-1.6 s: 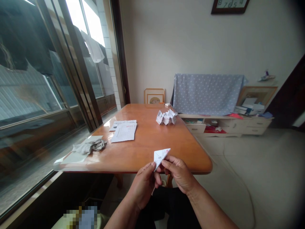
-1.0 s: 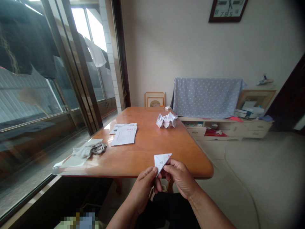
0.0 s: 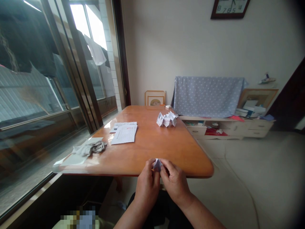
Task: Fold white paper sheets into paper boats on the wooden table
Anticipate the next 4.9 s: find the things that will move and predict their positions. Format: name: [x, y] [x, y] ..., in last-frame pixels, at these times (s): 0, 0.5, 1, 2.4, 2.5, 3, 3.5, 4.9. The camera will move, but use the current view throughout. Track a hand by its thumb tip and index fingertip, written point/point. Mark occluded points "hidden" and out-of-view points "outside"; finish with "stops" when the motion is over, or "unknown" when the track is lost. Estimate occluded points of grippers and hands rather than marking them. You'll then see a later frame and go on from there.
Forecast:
white folded paper boat: [157, 165] [158, 166] [159, 166] [158, 165] [159, 164] [158, 161] [159, 164] [164, 159]
left hand: [158, 169]/[158, 162] [153, 169]/[156, 165] [156, 170]/[157, 163] [157, 160]/[156, 163] [158, 160]/[158, 163] [159, 163]/[160, 169] [154, 160]/[157, 166] [163, 167]/[164, 165]
right hand: [164, 167]/[159, 161] [168, 162]/[163, 162] [164, 164]/[164, 170] [158, 171]/[154, 177] [159, 170]/[155, 177] [160, 168]/[157, 175] [160, 171]/[159, 179] [165, 166]/[167, 174]

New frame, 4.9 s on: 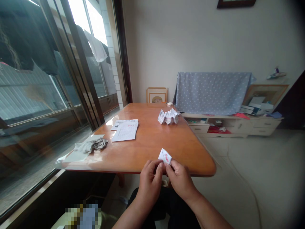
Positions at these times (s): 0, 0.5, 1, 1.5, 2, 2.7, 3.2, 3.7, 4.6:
white folded paper boat: [165, 157] [163, 159] [165, 161] [167, 164] [171, 168] [156, 133] [159, 125] [160, 127] [161, 133]
left hand: [163, 165]/[164, 163] [165, 165]/[166, 166] [166, 166]/[167, 171] [167, 167]/[167, 174] [170, 168]/[169, 175] [157, 136]/[155, 141] [160, 128]/[159, 131] [162, 129]/[160, 133] [160, 129]/[161, 130]
right hand: [165, 164]/[167, 171] [167, 172]/[166, 171] [168, 158]/[168, 157] [169, 156]/[168, 161] [166, 158]/[167, 164] [169, 136]/[165, 142] [162, 125]/[163, 128] [163, 125]/[162, 129] [162, 128]/[162, 133]

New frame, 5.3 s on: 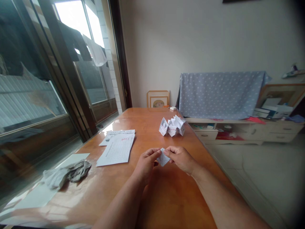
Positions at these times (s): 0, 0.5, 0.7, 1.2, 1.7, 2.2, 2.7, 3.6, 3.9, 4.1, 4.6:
white folded paper boat: [163, 157] [163, 158] [162, 158] [162, 152] [161, 148] [159, 147] [160, 149] [158, 150] stops
left hand: [161, 151]/[162, 152] [161, 151]/[161, 152] [160, 150]/[160, 152] [153, 146]/[152, 148] [149, 145]/[147, 147] [160, 150]/[157, 144] [158, 148]/[157, 147] [157, 148]/[154, 150] stops
right hand: [165, 151]/[165, 157] [164, 151]/[164, 158] [164, 151]/[163, 157] [169, 144]/[167, 148] [172, 142]/[171, 146] [173, 142]/[170, 145] [165, 149]/[162, 150] [161, 152]/[159, 154] [161, 152]/[159, 154] stops

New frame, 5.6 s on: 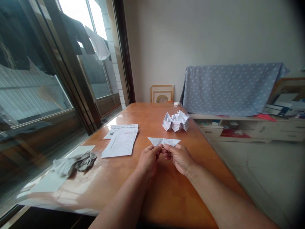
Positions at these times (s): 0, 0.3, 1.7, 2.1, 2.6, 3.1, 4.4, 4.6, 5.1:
right hand: [165, 145]/[164, 147] [166, 144]/[165, 147] [169, 142]/[166, 148] [169, 142]/[168, 148] [168, 144]/[168, 149] [167, 145]/[167, 148] [168, 143]/[167, 145] [168, 143]/[167, 145] [173, 138]/[171, 143]

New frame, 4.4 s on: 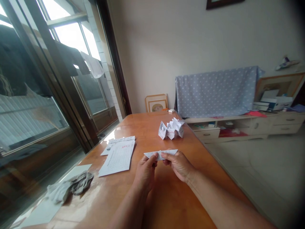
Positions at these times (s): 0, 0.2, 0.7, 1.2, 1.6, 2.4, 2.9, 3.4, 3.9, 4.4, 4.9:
white folded paper boat: [161, 155] [160, 155] [160, 153] [158, 155] [159, 155] [157, 155] [158, 154] [158, 156] [162, 161] [164, 162] [163, 157]
left hand: [157, 154]/[156, 157] [157, 154]/[155, 158] [155, 154]/[153, 158] [154, 154]/[153, 157] [148, 152]/[151, 154] [149, 152]/[151, 157] [147, 151]/[152, 154] [154, 155]/[154, 150] [159, 159]/[160, 155] [162, 161]/[158, 161] [159, 157]/[160, 157]
right hand: [162, 154]/[162, 155] [163, 153]/[162, 155] [167, 148]/[166, 152] [166, 150]/[163, 155] [163, 153]/[162, 157] [168, 149]/[165, 153] [168, 152]/[169, 152] [166, 151]/[164, 153] [162, 157]/[163, 161] [162, 157]/[163, 161] [165, 152]/[162, 155]

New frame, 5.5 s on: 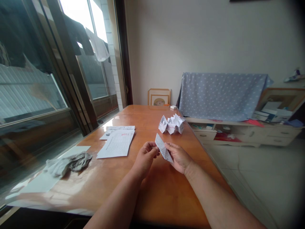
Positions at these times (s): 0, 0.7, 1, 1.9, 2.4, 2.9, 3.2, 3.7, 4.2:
white folded paper boat: [163, 148] [162, 145] [161, 145] [157, 144] stops
right hand: [165, 143]/[161, 146] [165, 143]/[162, 147] [164, 144]/[162, 148] [165, 147]/[164, 148] [165, 148]/[164, 151] [163, 148]/[163, 150] [162, 150]/[162, 150] stops

